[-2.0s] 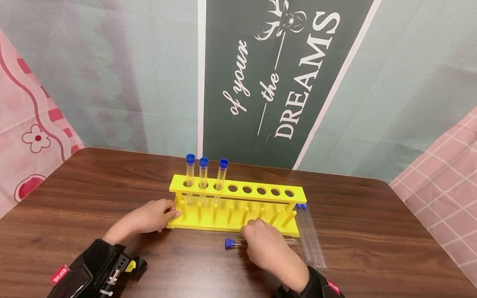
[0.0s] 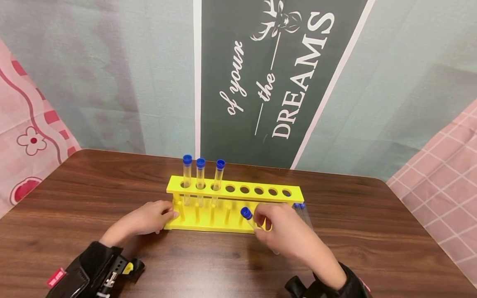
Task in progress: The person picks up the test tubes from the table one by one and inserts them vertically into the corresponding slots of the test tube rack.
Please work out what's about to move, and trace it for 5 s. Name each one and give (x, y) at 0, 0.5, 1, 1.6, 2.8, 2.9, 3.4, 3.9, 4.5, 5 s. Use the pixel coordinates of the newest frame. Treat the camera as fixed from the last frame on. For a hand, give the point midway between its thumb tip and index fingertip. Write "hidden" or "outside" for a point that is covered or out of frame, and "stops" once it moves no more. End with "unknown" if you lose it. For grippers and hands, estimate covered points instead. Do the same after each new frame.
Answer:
clear test tube with blue cap: (260, 230) (262, 224) (262, 218) (265, 218) (266, 218) (266, 218) (265, 217) (262, 215) (260, 208) (259, 199)
right hand: (260, 230) (266, 224) (268, 217) (275, 216) (274, 218) (274, 218) (273, 217) (270, 216) (267, 208) (266, 198)

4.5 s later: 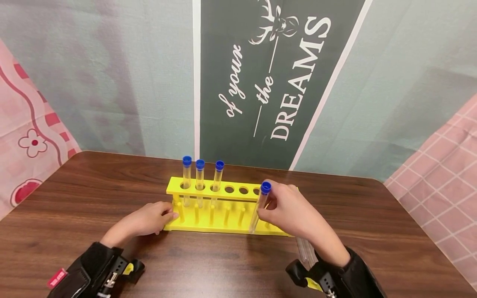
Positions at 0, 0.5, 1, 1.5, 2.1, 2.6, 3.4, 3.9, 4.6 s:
clear test tube with blue cap: (259, 209) (258, 199) (256, 190) (253, 182) (249, 173) (246, 167) (241, 163) (239, 168) (235, 176)
right hand: (266, 208) (265, 199) (264, 191) (261, 183) (256, 174) (253, 166) (248, 163) (245, 166) (242, 176)

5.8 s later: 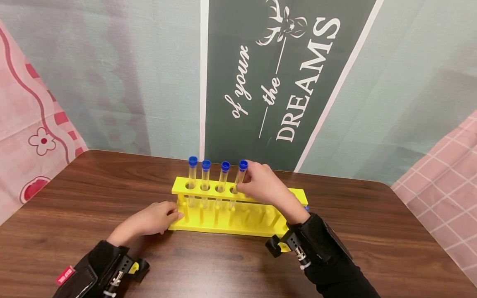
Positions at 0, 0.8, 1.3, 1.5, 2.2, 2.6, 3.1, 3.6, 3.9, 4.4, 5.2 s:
right hand: (242, 187) (244, 188) (245, 190) (247, 191) (259, 192) (267, 195) (285, 197) (302, 199) (310, 199) (319, 203) (318, 217)

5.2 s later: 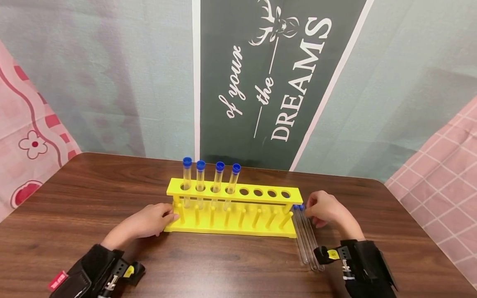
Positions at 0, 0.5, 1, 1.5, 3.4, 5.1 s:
clear test tube with blue cap: (312, 238) (312, 238) (313, 238) (314, 237) (318, 230) (308, 218)

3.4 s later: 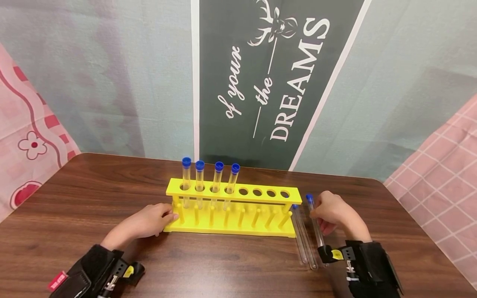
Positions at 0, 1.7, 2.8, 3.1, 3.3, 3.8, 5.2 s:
clear test tube with blue cap: (317, 229) (307, 217) (289, 218) (288, 217) (286, 216) (285, 216) (266, 209)
right hand: (320, 219) (308, 208) (296, 212) (296, 213) (296, 214) (293, 213) (273, 205)

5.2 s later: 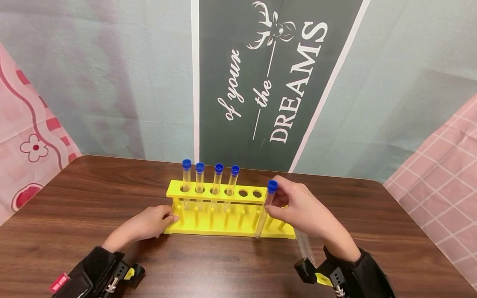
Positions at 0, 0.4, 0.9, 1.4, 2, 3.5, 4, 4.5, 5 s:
clear test tube with blue cap: (265, 210) (264, 201) (263, 192) (262, 181) (261, 171) (253, 168) (251, 174) (248, 182) (246, 188)
right hand: (273, 207) (271, 197) (271, 186) (270, 175) (269, 165) (261, 161) (257, 167) (257, 176) (255, 182)

